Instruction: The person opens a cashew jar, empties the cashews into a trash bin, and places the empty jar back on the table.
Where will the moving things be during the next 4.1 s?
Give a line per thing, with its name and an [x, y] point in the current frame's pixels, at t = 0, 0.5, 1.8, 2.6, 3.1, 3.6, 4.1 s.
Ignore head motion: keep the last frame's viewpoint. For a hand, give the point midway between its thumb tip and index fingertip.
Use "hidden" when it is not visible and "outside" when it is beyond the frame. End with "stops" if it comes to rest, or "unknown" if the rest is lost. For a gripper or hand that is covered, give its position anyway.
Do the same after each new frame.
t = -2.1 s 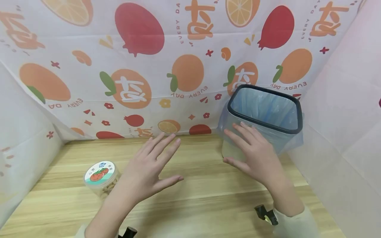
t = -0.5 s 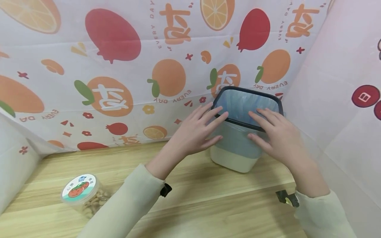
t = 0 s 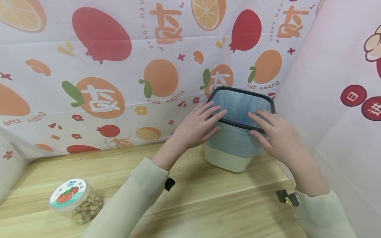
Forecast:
cream trash bin with blue liner and black rim: [237, 129] [237, 128] [225, 133] [213, 135] [207, 138] [198, 140] [191, 142]
left hand: [213, 120] [212, 119] [200, 125] [186, 130] [179, 133] [170, 136] [163, 141]
right hand: [240, 125] [239, 127] [229, 132] [218, 136] [212, 138] [204, 140] [198, 143]

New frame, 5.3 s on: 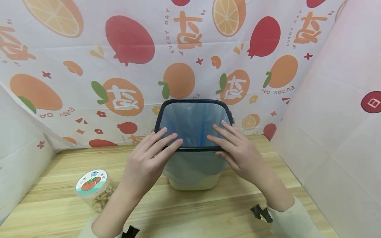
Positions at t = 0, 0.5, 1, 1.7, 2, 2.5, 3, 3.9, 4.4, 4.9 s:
cream trash bin with blue liner and black rim: [193, 144] [188, 146] [184, 147] [180, 144] [179, 142] [177, 141] stops
left hand: [166, 147] [161, 150] [155, 151] [152, 147] [151, 146] [151, 145] [149, 143] [150, 144] [123, 153] [87, 165]
right hand: [201, 146] [196, 147] [191, 147] [188, 142] [187, 140] [185, 138] [183, 136] [184, 135] [180, 150] [147, 181]

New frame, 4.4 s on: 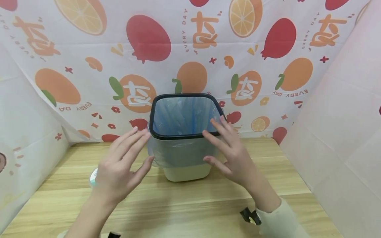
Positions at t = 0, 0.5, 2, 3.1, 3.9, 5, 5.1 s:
clear plastic cashew jar: [114, 186] [114, 186] [114, 186] [122, 186] [134, 185] [155, 191] [157, 192]
round jar lid with printed label: [96, 177] [96, 177] [96, 177] [113, 175] [122, 175] [137, 185] [139, 185]
left hand: [140, 145] [106, 156] [114, 173] [114, 174] [125, 175] [145, 184] [147, 185]
right hand: [193, 147] [161, 174] [115, 184] [107, 183] [128, 185] [150, 189] [151, 191]

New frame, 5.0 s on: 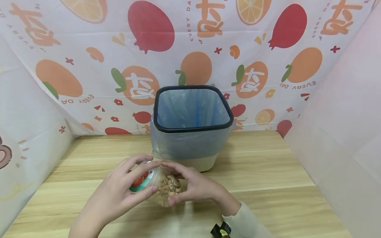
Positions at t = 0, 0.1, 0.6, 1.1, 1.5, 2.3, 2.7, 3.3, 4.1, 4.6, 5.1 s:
clear plastic cashew jar: [161, 185] [164, 186] [179, 182] [188, 176] [190, 176] [191, 179] [187, 180] [186, 178] [190, 179] stops
round jar lid with printed label: [143, 178] [146, 179] [161, 177] [170, 171] [172, 171] [173, 174] [172, 174] [171, 170] [173, 173] [172, 172] [172, 175]
left hand: [149, 177] [151, 179] [165, 179] [174, 172] [175, 174] [176, 172] [172, 168] [169, 162] [174, 174] [173, 169] [174, 176]
right hand: [154, 183] [155, 184] [163, 181] [172, 173] [173, 176] [172, 178] [168, 179] [168, 176] [171, 178] [170, 176] [171, 180]

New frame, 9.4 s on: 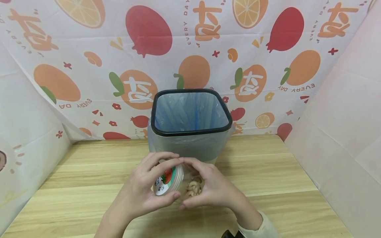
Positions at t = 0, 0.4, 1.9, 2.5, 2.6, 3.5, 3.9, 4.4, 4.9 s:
clear plastic cashew jar: [187, 184] [188, 189] [188, 189] [187, 186] [188, 188] [187, 186] [188, 194] [187, 183] [190, 192]
round jar lid with printed label: [167, 178] [168, 183] [167, 184] [167, 180] [167, 182] [166, 180] [166, 187] [166, 178] [168, 185]
left hand: [172, 178] [173, 183] [172, 185] [171, 180] [172, 183] [171, 181] [172, 186] [170, 176] [172, 185]

